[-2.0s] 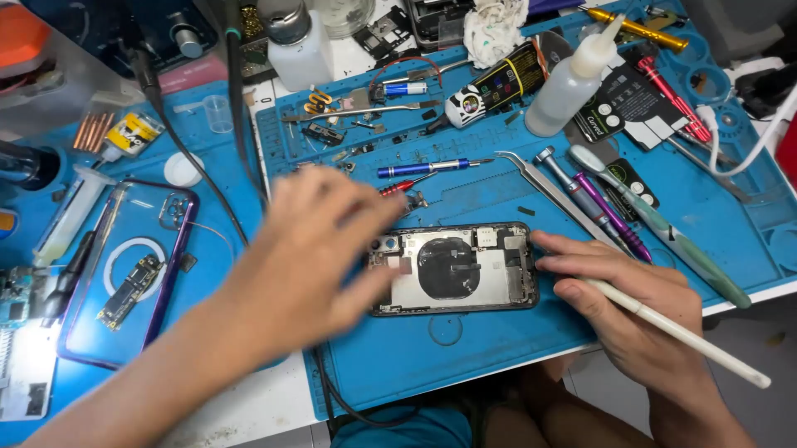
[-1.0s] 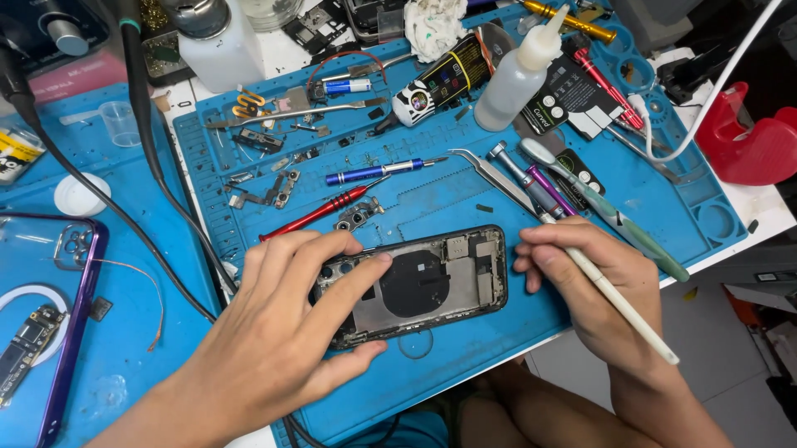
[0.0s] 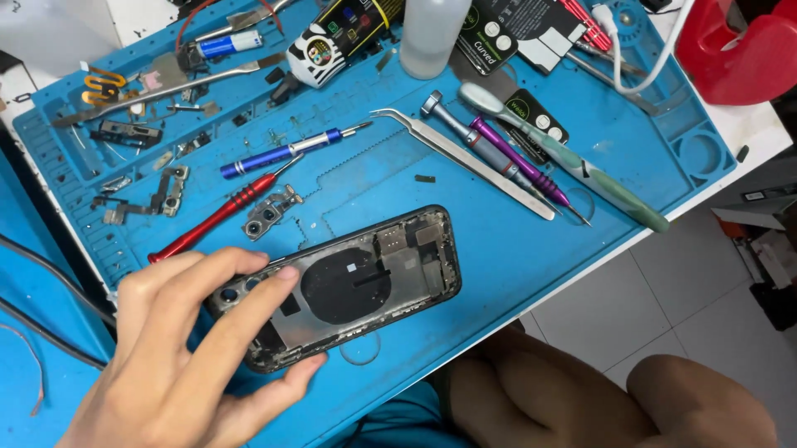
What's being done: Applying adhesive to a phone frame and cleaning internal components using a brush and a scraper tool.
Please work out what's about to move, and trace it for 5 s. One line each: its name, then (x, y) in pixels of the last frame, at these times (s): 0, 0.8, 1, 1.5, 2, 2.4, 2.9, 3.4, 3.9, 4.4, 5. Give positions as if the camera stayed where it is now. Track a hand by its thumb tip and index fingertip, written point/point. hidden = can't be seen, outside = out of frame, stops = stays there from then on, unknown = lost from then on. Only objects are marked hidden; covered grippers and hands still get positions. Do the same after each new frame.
open phone frame with black charging coil: (341, 287) (325, 323) (323, 314) (321, 322) stops
white-handled scraper knife: hidden (601, 126) (503, 121) stops
translucent squeeze bottle with needle tip: (433, 27) (433, 27) (433, 27) (426, 27) (519, 210) (517, 200) (511, 203) (526, 202) (561, 204) (579, 250) (612, 285)
left hand: (316, 375)/(287, 275) (332, 414)/(290, 297) (341, 410)/(291, 297) (328, 411)/(293, 310) (335, 407)/(290, 304) (331, 408)/(292, 299) (333, 409)/(291, 300) (331, 410)/(294, 302) (329, 408)/(289, 302) (328, 410)/(287, 302) (335, 411)/(291, 300)

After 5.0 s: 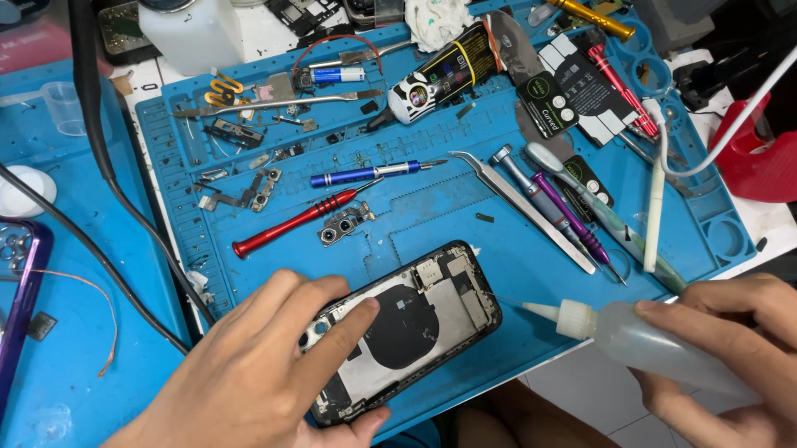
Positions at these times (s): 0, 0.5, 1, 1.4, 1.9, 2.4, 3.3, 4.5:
white-handled scraper knife: (654, 214) (654, 214) (654, 214) (654, 214) (654, 214) (654, 214) (654, 214) (678, 261)
translucent squeeze bottle with needle tip: (650, 343) (666, 371) (659, 379) (649, 375) (661, 357) (670, 357) (766, 214) (689, 217)
left hand: (393, 420)/(371, 307) (394, 417)/(377, 304) (392, 414)/(380, 301) (392, 411)/(379, 301) (390, 408)/(377, 299) (389, 406)/(378, 299) (360, 361)/(379, 291) (391, 437)/(379, 291)
right hand: (644, 364)/(641, 296) (651, 394)/(648, 324) (651, 406)/(646, 339) (640, 393)/(636, 335) (646, 382)/(646, 316) (654, 381)/(663, 312) (708, 234)/(761, 208) (699, 333)/(699, 301)

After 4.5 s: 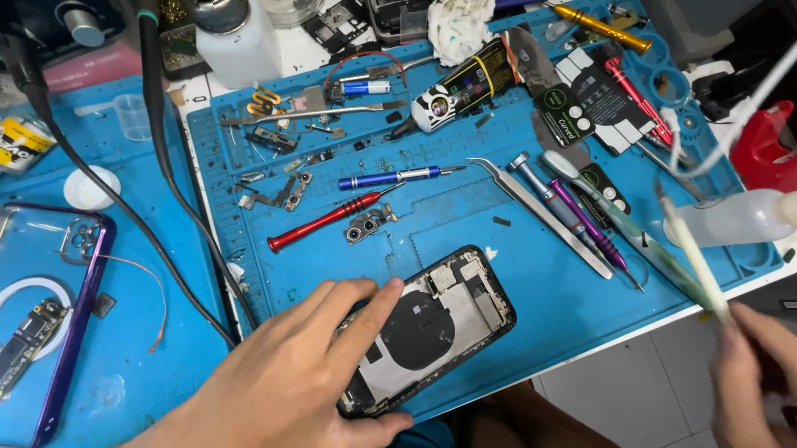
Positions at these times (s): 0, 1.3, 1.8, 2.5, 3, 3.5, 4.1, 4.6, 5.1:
open phone frame with black charging coil: (416, 332) (448, 355) stops
white-handled scraper knife: (700, 269) hidden hidden (569, 277) (550, 284) stops
left hand: (409, 421)/(401, 282) (426, 374)/(418, 325) (434, 394)/(435, 351) (431, 411)/(442, 360) (427, 406)/(440, 365) (427, 405)/(440, 365) (427, 407)/(439, 366) (427, 412)/(438, 369) (426, 404)/(439, 366)
right hand: (722, 342)/(722, 309) (516, 297)/(477, 257) (463, 276)/(450, 262) (453, 266)/(446, 262) (455, 265)/(448, 264) (455, 268)/(448, 267) stops

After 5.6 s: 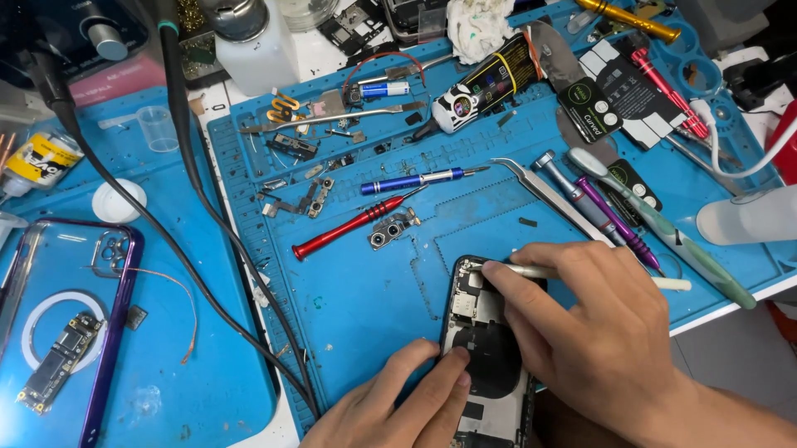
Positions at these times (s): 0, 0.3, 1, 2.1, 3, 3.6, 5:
white-handled scraper knife: (585, 276) (574, 275) (569, 292) (580, 313) (578, 305) (592, 283) (592, 299)
left hand: (458, 419)/(475, 373) (459, 410)/(473, 371) (460, 400)/(471, 352) (459, 410)/(471, 346) (459, 411)/(472, 345) (459, 433)/(477, 384) (460, 426)/(478, 368)
right hand: (501, 286)/(488, 265) (491, 282)/(479, 268) (489, 283)/(477, 271) (501, 282)/(491, 258) (513, 301)/(491, 257) stops

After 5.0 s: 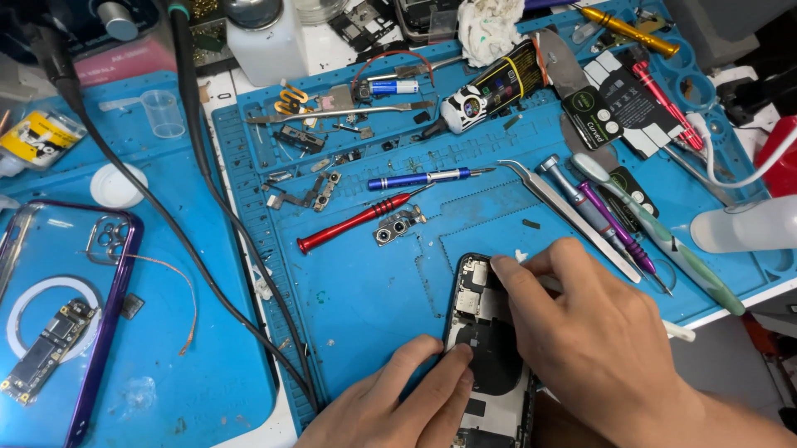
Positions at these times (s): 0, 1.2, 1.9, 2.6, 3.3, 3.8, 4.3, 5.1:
white-handled scraper knife: (595, 299) (596, 281) (590, 302) (585, 302) (582, 300) (584, 296) (597, 284) (584, 304)
left hand: (460, 422)/(480, 364) (459, 433)/(481, 378) (460, 426)/(478, 379) (463, 413)/(476, 359) (461, 417)/(478, 373) (462, 409)/(476, 362) (462, 398)/(476, 340) (462, 419)/(483, 372)
right hand: (517, 293)/(503, 258) (510, 289)/(496, 256) (499, 296)/(489, 260) (498, 297)/(484, 264) (501, 298)/(485, 271) (501, 299)/(485, 277) (521, 291)/(504, 258) (521, 310)/(501, 260)

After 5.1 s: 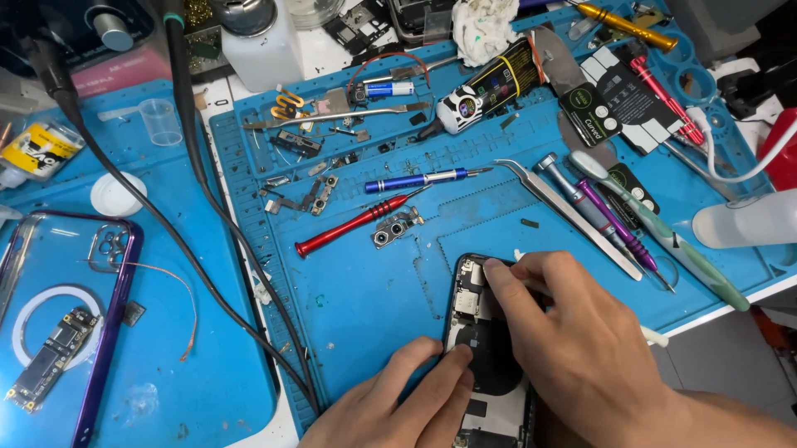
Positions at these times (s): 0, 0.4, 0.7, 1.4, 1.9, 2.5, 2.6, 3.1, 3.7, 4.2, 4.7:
white-handled scraper knife: (580, 304) (579, 314) hidden hidden hidden (587, 251) (588, 255) (606, 280) (582, 262) (590, 258) (597, 259)
left hand: (461, 422)/(481, 375) (461, 414)/(474, 347) (462, 428)/(484, 368) (463, 427)/(482, 375) (461, 432)/(481, 369) (459, 425)/(480, 376) (461, 426)/(482, 375) (461, 416)/(483, 360) (458, 418)/(479, 356) (457, 419)/(479, 362) (459, 415)/(478, 355)
right hand: (518, 311)/(496, 262) (518, 322)/(494, 264) (523, 320)/(501, 261) (524, 307)/(501, 261) (528, 300)/(504, 259) (528, 285)/(498, 266) (541, 288)/(509, 271) (560, 289)/(538, 264) (517, 288)/(497, 262) (532, 269)/(505, 255) (553, 273)/(509, 252)

